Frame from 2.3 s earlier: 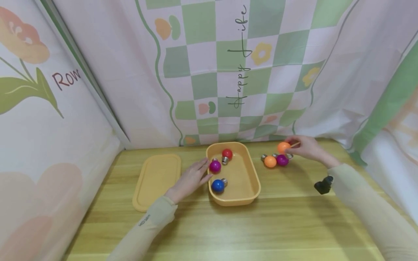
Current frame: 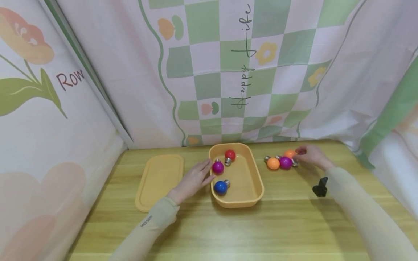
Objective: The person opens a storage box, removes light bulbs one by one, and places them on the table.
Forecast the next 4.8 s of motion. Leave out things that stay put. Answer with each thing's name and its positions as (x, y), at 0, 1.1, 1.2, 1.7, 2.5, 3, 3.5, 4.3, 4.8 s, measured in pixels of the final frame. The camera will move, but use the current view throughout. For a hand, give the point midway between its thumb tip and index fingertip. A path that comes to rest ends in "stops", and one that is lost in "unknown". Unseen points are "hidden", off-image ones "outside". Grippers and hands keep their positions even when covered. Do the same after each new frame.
right hand: (302, 154) (301, 157) (301, 157) (302, 157) (304, 153) (295, 150) (279, 157) (279, 162) (279, 163)

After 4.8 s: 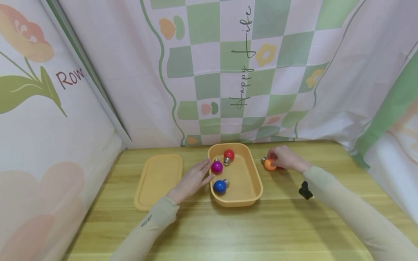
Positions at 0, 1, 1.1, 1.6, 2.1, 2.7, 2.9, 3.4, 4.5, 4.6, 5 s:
right hand: (278, 163) (277, 163) (275, 164) (275, 165) (273, 165) (274, 166) (276, 166) (280, 167) (277, 161) (274, 159) (256, 162)

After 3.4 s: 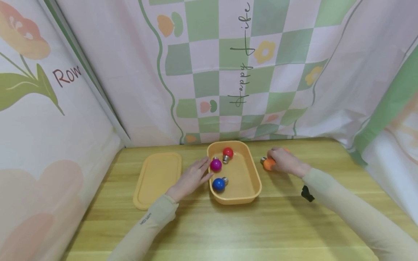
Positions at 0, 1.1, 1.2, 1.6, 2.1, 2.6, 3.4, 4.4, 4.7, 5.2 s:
blue light bulb: (219, 184) (219, 184) (219, 184) (219, 184) (219, 184) (219, 184) (222, 184) (253, 152) (268, 146) (286, 145)
right hand: (279, 164) (276, 159) (273, 157) (255, 160) (235, 175) (229, 182) (231, 185) (262, 154) (277, 148) (294, 145)

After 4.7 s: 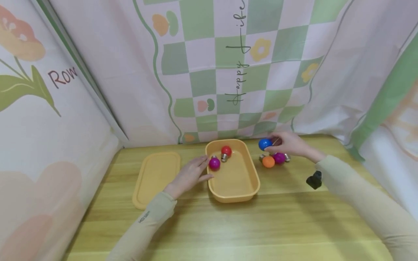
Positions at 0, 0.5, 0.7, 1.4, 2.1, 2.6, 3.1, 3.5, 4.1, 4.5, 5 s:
blue light bulb: (266, 144) (284, 142) (288, 143) (298, 153) stops
right hand: (274, 146) (292, 143) (296, 143) (307, 153) (307, 154) (307, 154) (307, 149) (293, 144) (263, 142) (249, 145) (238, 150)

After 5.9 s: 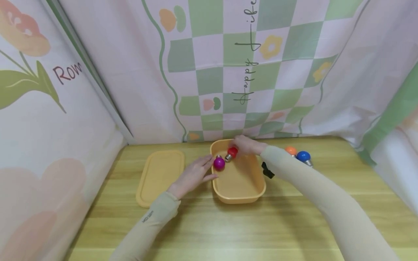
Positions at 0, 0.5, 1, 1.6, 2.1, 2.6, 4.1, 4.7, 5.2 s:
red light bulb: (232, 153) (235, 156) (235, 157) (242, 151) (255, 143) (276, 141) (324, 157) (327, 165) (323, 165)
right hand: (243, 153) (244, 156) (245, 159) (248, 154) (261, 145) (283, 143) (332, 158) (335, 166) (332, 164)

